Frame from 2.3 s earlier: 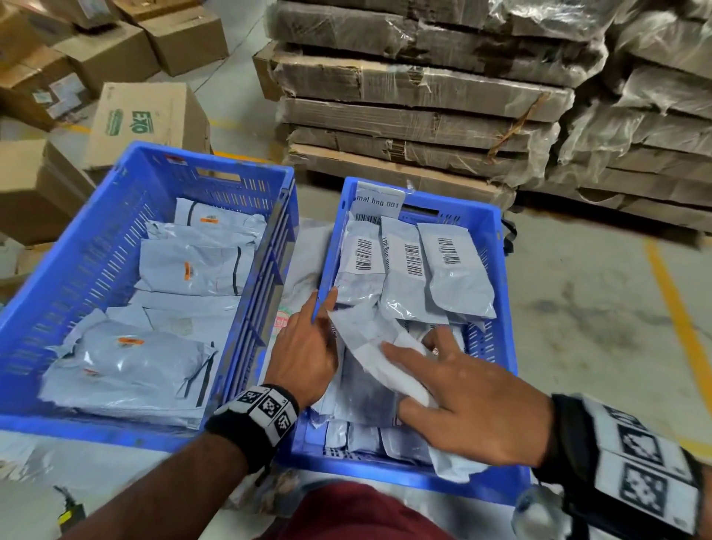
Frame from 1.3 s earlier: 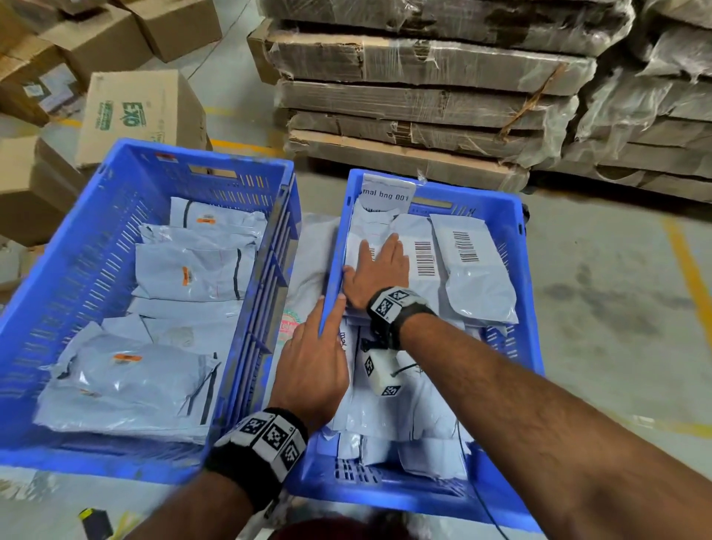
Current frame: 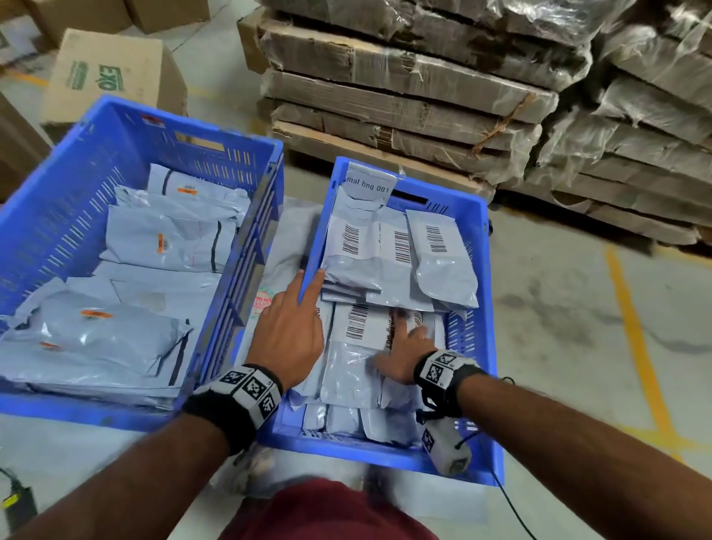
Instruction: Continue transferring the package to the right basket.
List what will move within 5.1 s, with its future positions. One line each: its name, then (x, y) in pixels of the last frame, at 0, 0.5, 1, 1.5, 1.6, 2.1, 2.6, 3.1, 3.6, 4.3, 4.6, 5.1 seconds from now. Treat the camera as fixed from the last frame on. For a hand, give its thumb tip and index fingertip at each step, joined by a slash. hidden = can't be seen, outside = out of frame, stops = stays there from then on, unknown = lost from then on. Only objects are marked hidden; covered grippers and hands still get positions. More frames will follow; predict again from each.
white mailer bag with printed text and barcode: (398, 373) (396, 369) (399, 373) (417, 414) (428, 416) (407, 229) (401, 235) (402, 248) stops
flat white barcode mailer bag: (353, 356) (353, 356) (353, 356) (353, 356) (353, 356) (353, 356) (353, 356) (353, 356) (346, 358) (398, 389) (467, 330) (452, 250)
right hand: (369, 358)/(404, 316) (382, 347)/(411, 322) (380, 364)/(391, 313) (398, 436)/(395, 357) (414, 446)/(405, 357) (385, 263)/(415, 204) (373, 246)/(407, 214) (343, 384)/(363, 337) (334, 330)/(370, 316) (385, 389)/(384, 335) (448, 324)/(457, 267) (423, 268)/(435, 235)

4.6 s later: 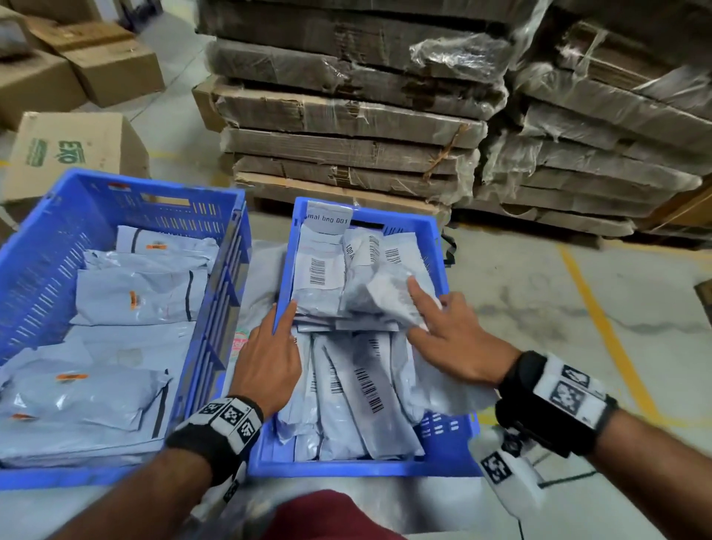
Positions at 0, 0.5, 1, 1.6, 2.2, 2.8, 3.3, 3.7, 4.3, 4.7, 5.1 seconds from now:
flat white barcode mailer bag: (423, 328) (408, 266) (414, 279) stops
crumpled white barcode mailer bag: (335, 406) (335, 406) (335, 406) (318, 393) (316, 398) (323, 394) (367, 344) (327, 262) (318, 267) stops
right hand: (407, 327)/(411, 278) (387, 285)/(393, 255) (333, 378)/(324, 339) (302, 418)/(323, 373) (299, 397)/(306, 351) (324, 422)/(313, 369) (368, 373)/(348, 319) (307, 255)/(334, 229) (303, 285)/(310, 252) (374, 403)/(369, 351) (349, 429)/(353, 378)

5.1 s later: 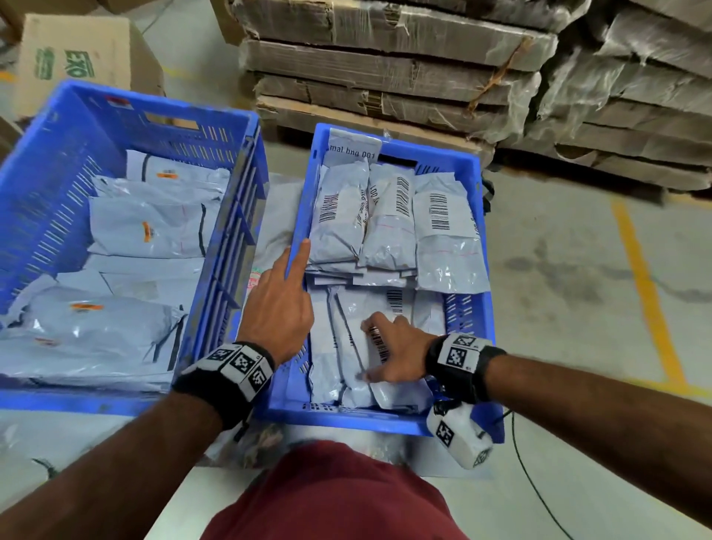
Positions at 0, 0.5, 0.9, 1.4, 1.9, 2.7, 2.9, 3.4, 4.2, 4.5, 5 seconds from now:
wide white barcode mailer bag: (387, 354) (384, 345) (369, 341) (409, 295) (356, 182) (343, 200) stops
narrow white barcode mailer bag: hidden hidden hidden (432, 346) (432, 346) (432, 353) (432, 355) (433, 358) (409, 333) (405, 330) (414, 339)
right hand: (361, 381)/(369, 329) (356, 376)/(383, 322) (355, 368)/(358, 307) (395, 316)/(389, 254) (339, 189)/(372, 164) (369, 259)/(386, 220) (394, 333)/(405, 296) (402, 326)/(428, 308) (383, 334)/(411, 321) (374, 326)/(417, 309) (383, 336)/(409, 304)

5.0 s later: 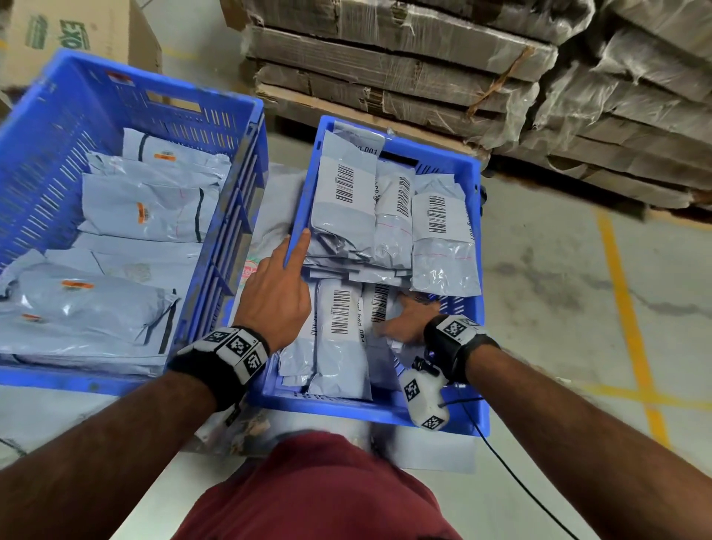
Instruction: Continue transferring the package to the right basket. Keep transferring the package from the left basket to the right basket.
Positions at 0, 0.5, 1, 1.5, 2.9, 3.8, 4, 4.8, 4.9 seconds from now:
narrow white barcode mailer bag: (406, 334) (412, 358) (417, 194) (396, 182) (399, 194) stops
bulky white barcode mailer bag: (340, 338) (340, 338) (340, 338) (340, 338) (350, 336) (451, 271) (472, 216) (447, 223) (447, 223)
right hand: (376, 330)/(403, 300) (391, 385)/(383, 314) (386, 233)/(418, 183) (372, 199)/(391, 171) (333, 346)/(331, 284) (453, 273)/(432, 210) (467, 215)/(479, 163) (375, 285)/(377, 251) (356, 328)/(352, 286)

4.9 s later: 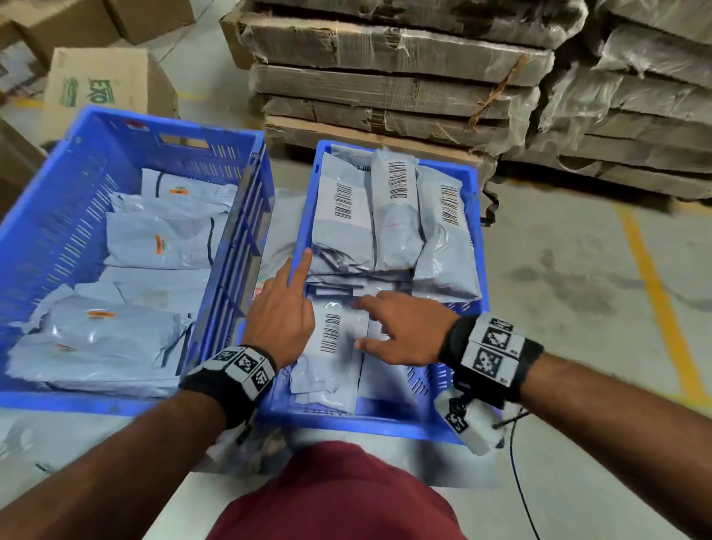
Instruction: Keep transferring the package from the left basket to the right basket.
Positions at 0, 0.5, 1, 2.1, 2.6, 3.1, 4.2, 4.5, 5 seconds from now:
slim white barcode mailer bag: (386, 376) (386, 376) (386, 376) (386, 376) (386, 376) (361, 344) (351, 310) stops
right hand: (358, 340)/(354, 299) (346, 361)/(307, 327) (361, 351)/(330, 336) (329, 383)/(333, 322) (339, 354)/(338, 323) (362, 389)/(362, 302) (339, 378)/(331, 317) (347, 372)/(321, 315) (351, 361)/(349, 308)

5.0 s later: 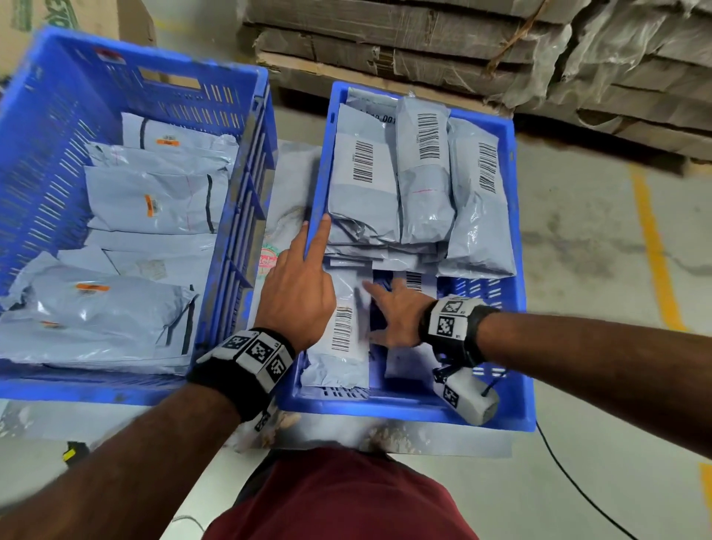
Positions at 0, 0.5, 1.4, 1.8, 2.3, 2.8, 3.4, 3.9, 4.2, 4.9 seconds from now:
bulky white barcode mailer bag: (478, 199) (478, 199) (478, 199) (478, 199) (476, 201) (492, 213) (439, 355) (441, 341) (438, 340) (447, 349)
slim white barcode mailer bag: (411, 328) (412, 328) (386, 332) stops
right hand: (370, 338)/(366, 279) (385, 323)/(409, 267) (354, 349)/(372, 275) (389, 328)/(386, 259) (458, 190)/(502, 148) (479, 209)/(503, 147) (420, 345)/(421, 295) (408, 352)/(426, 295) (434, 353)/(419, 300) (389, 197)/(429, 143)

